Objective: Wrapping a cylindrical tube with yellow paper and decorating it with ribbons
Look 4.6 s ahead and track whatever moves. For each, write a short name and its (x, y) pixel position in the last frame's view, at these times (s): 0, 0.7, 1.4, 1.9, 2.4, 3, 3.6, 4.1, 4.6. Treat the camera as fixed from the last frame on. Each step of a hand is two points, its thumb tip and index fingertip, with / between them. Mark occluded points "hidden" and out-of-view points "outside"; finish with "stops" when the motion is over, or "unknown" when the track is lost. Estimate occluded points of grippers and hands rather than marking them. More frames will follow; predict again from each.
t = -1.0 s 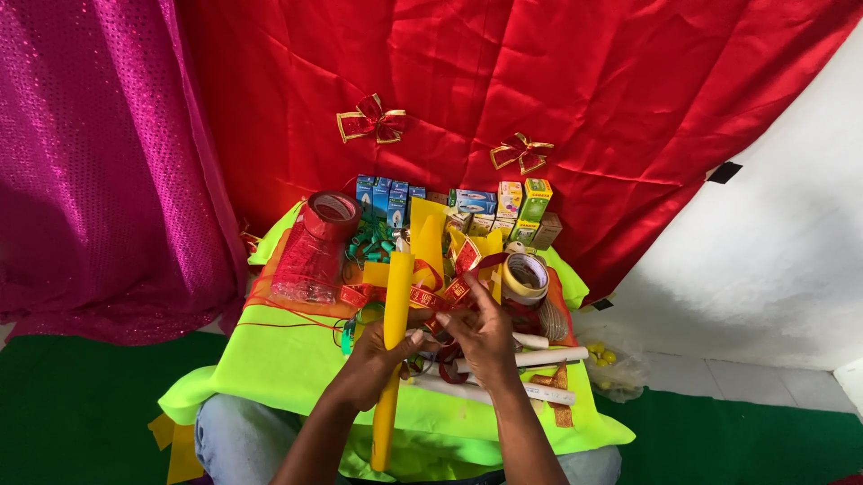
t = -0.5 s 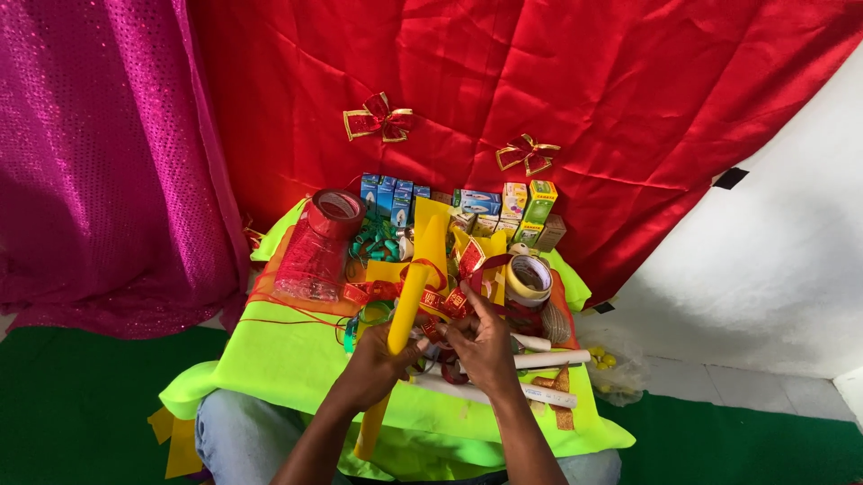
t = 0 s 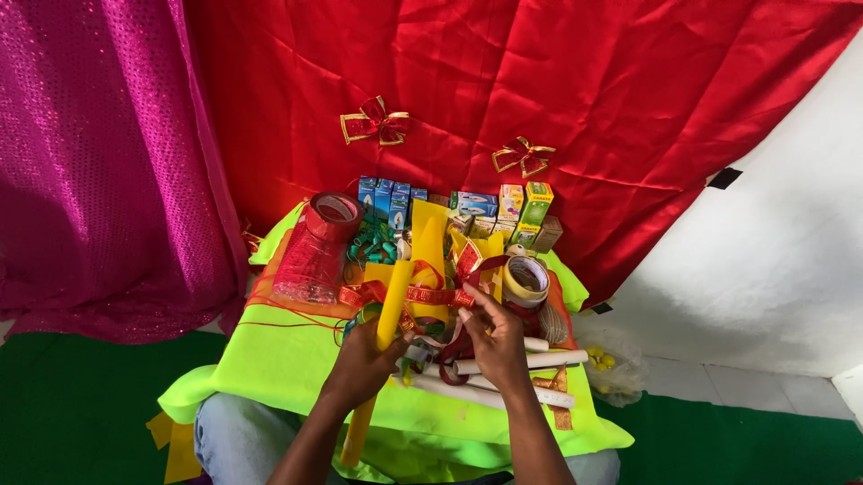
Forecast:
yellow paper-wrapped tube: (378, 364) (398, 373) (418, 386) (423, 392) (380, 344) (358, 339) (369, 368) (402, 389) (426, 414)
red ribbon with gold print: (418, 294) (423, 302) (404, 293) (404, 295) (406, 304) (408, 305) (401, 300) stops
left hand: (415, 337)/(404, 339) (400, 322)/(432, 339) (438, 348)/(447, 324) (430, 338)/(441, 352) (321, 304)/(346, 304) (283, 334)/(309, 313) (405, 387)/(407, 383) (466, 370)/(457, 344) (456, 355)/(450, 337)
right hand: (462, 313)/(463, 284) (470, 312)/(462, 298) (479, 319)/(470, 299) (474, 323)/(464, 314) (472, 338)/(463, 328) (462, 366)/(466, 338) (473, 345)/(475, 316) (466, 345)/(475, 311) (493, 342)/(498, 330)

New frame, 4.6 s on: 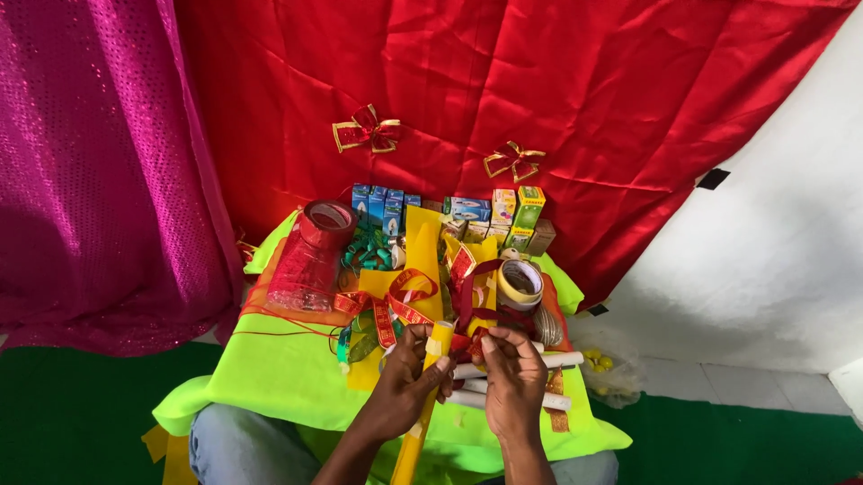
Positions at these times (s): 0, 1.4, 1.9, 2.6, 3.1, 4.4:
left hand: (448, 358)/(442, 341) (443, 360)/(459, 367) (445, 366)/(463, 377) (443, 370)/(462, 352) (454, 379)/(462, 342) (459, 383)/(455, 360)
right hand: (485, 345)/(489, 333) (461, 359)/(467, 347) (462, 362)/(459, 343) (469, 371)/(472, 366) (468, 368)/(462, 360) (455, 374)/(455, 372)

